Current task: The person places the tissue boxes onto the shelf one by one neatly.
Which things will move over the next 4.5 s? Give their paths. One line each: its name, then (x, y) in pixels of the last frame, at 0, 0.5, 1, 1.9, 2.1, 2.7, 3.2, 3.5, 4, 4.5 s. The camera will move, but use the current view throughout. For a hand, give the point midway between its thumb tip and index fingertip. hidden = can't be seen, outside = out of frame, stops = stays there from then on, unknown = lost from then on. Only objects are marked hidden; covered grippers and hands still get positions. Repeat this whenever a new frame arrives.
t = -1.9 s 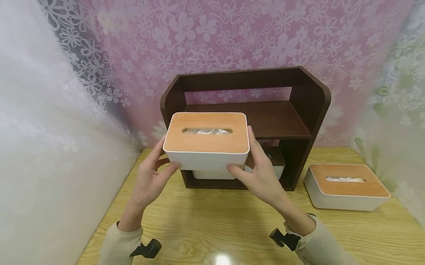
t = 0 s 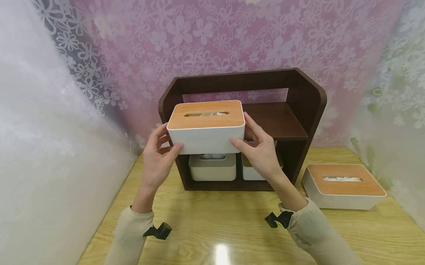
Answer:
smaller white tissue box with wooden lid: (207, 127) (206, 124) (207, 121) (208, 117) (208, 116) (208, 115) (208, 113) stops
left hand: (180, 134) (181, 131) (181, 129) (183, 125) (183, 125) (184, 126) (186, 125) (186, 125) (185, 127) (189, 136)
right hand: (242, 127) (242, 124) (243, 121) (242, 119) (242, 118) (241, 116) (240, 115) (240, 114) (243, 116) (265, 126)

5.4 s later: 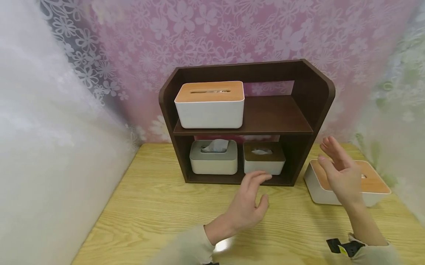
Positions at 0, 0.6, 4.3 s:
larger white tissue box with wooden lid: (347, 182) (347, 182) (337, 196)
left hand: (270, 184) (296, 199) (308, 205)
right hand: (327, 148) (365, 163) (376, 199)

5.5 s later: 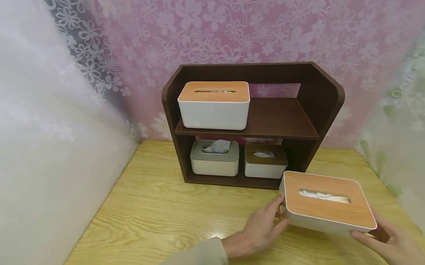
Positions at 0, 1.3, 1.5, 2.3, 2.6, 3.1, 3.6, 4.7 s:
larger white tissue box with wooden lid: (325, 203) (307, 188) (306, 184) (303, 167) (306, 161) (303, 149) (298, 145) (296, 136)
left hand: (293, 206) (268, 197) (265, 195) (261, 180) (262, 175) (260, 163) (256, 157) (257, 147)
right hand: (360, 215) (341, 205) (343, 204) (341, 186) (343, 181) (340, 170) (338, 163) (337, 152)

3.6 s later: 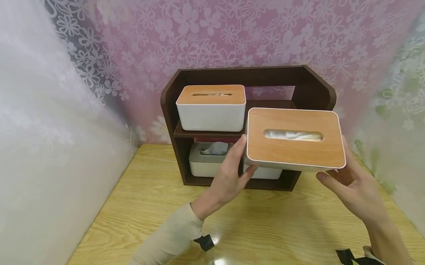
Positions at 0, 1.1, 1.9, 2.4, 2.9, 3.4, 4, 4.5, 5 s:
larger white tissue box with wooden lid: (294, 140) (291, 132) (292, 124) (292, 121) (292, 119) (291, 117) (290, 116) (288, 114) (287, 111)
left hand: (254, 153) (255, 143) (259, 135) (260, 132) (260, 132) (260, 130) (258, 128) stops
right hand: (330, 155) (329, 145) (334, 135) (340, 135) (327, 139) (324, 136) (331, 128) (328, 125) (331, 121)

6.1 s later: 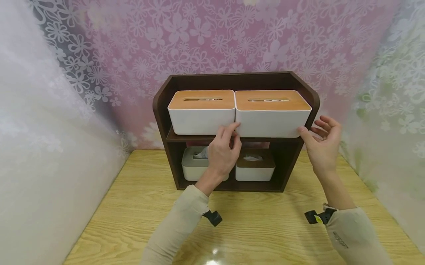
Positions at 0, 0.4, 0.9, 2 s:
left hand: (243, 129) (243, 129) (241, 136) (235, 167)
right hand: (314, 123) (311, 121) (314, 123) (280, 160)

